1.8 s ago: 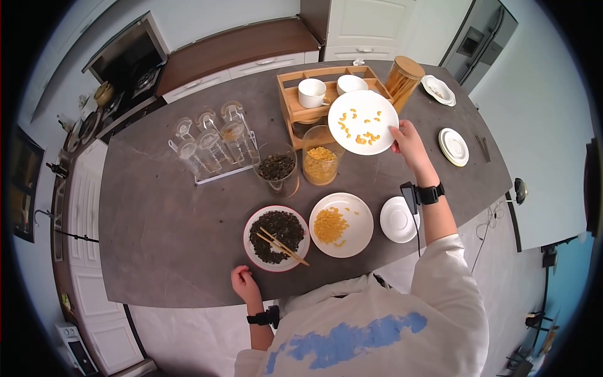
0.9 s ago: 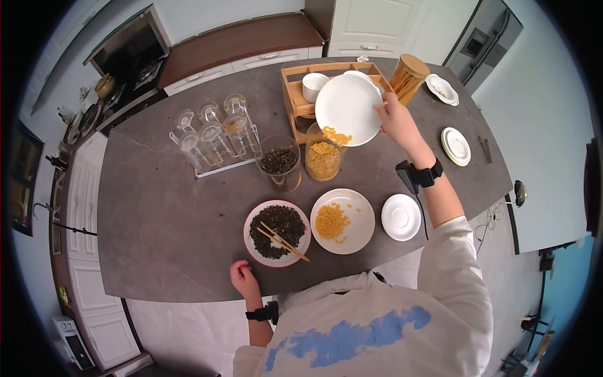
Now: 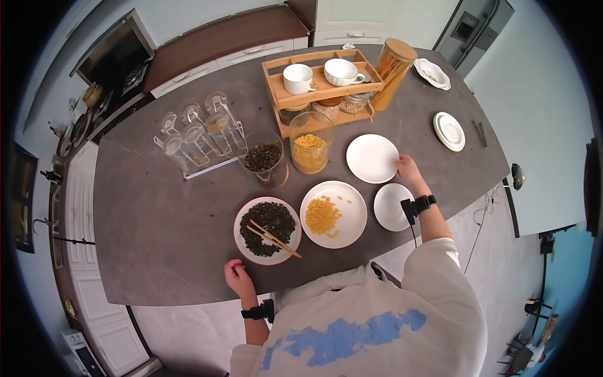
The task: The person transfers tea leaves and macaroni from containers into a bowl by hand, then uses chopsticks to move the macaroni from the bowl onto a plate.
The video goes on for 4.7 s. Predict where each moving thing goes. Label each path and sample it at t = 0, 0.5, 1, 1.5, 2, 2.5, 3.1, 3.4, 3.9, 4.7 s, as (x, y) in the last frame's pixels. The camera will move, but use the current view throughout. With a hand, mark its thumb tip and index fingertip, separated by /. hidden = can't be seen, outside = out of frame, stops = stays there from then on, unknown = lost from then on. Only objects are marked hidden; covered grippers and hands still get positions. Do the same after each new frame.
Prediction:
small white plate: (372, 158) (363, 162) (350, 166) stops
bunch of yellow macaroni: (322, 215) (322, 215) (322, 215) (314, 219) (317, 217) (333, 201) (305, 133) (324, 219) (324, 219) (317, 220)
right hand: (395, 159)/(394, 157) (387, 163)/(390, 158) (331, 225)/(328, 196) (315, 234)/(307, 213) (315, 226)/(314, 220) (324, 200)/(325, 195) (297, 130)/(299, 128) (316, 137)/(314, 134) (337, 226)/(342, 199) (330, 221)/(336, 195)

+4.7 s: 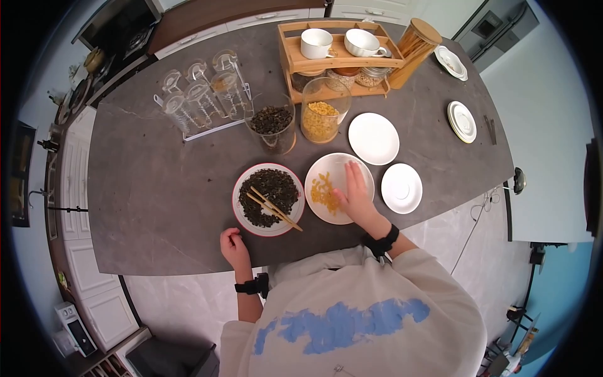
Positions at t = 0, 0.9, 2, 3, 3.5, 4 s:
bunch of yellow macaroni: (324, 192) (323, 198) (323, 206) (332, 203) (343, 207) (343, 207)
right hand: (336, 195)/(345, 168) (323, 196)/(318, 173) (316, 225)/(316, 207) (325, 202)/(330, 202) (324, 80)/(330, 84) (346, 187)/(344, 172)

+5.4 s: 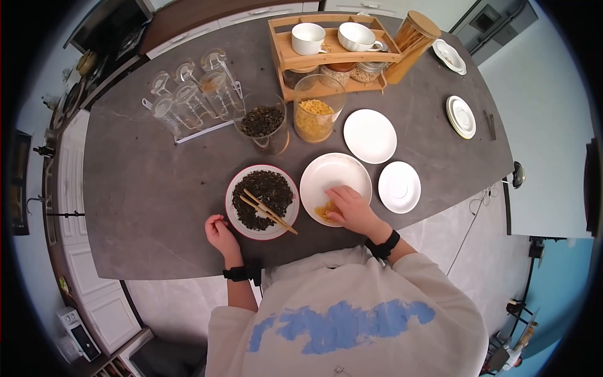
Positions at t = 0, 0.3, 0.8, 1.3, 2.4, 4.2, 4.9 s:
bunch of yellow macaroni: (326, 211) (320, 216) (324, 211) (324, 212) (324, 96) hidden (329, 215)
right hand: (330, 214)/(328, 194) (321, 228)/(320, 210) (317, 224)/(323, 218) (320, 218)/(327, 217) (323, 93)/(322, 91) (316, 222)/(316, 208) (326, 228)/(330, 209)

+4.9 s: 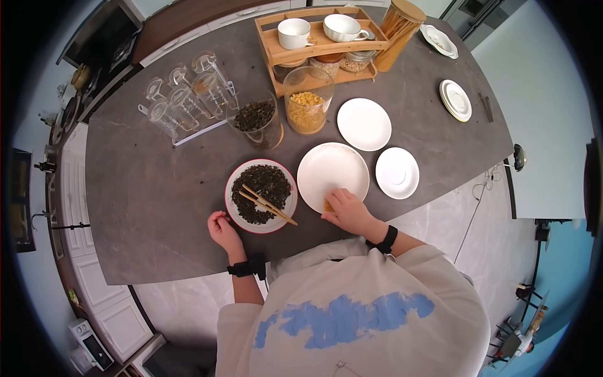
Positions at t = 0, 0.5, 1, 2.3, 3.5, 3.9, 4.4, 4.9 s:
wooden tongs: (268, 205) (268, 205) (268, 205) (268, 205) (258, 197) (322, 167) (333, 178) (332, 177)
bunch of yellow macaroni: (328, 205) hidden hidden (303, 96) hidden hidden hidden hidden
left hand: (218, 215)/(221, 212) (218, 215)/(220, 212) (218, 215)/(220, 212) (218, 215)/(221, 212) (220, 215)/(223, 211) (221, 214)/(224, 210) (222, 214)/(224, 210) (193, 262)/(192, 259)
right hand: (325, 217)/(328, 198) (316, 216)/(325, 210) (316, 213)/(327, 212) (296, 79)/(303, 83) (274, 213)/(265, 195) (338, 184)/(332, 168) (352, 191)/(345, 178) (348, 189)/(343, 176)

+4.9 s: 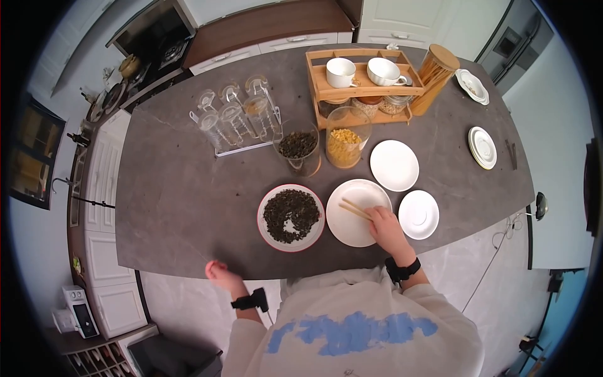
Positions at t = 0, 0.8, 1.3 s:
left hand: (213, 265)/(213, 261) (275, 328)/(274, 327) (301, 330)/(300, 328)
right hand: (371, 224)/(368, 211) (366, 224)/(361, 212) (356, 220)/(346, 209)

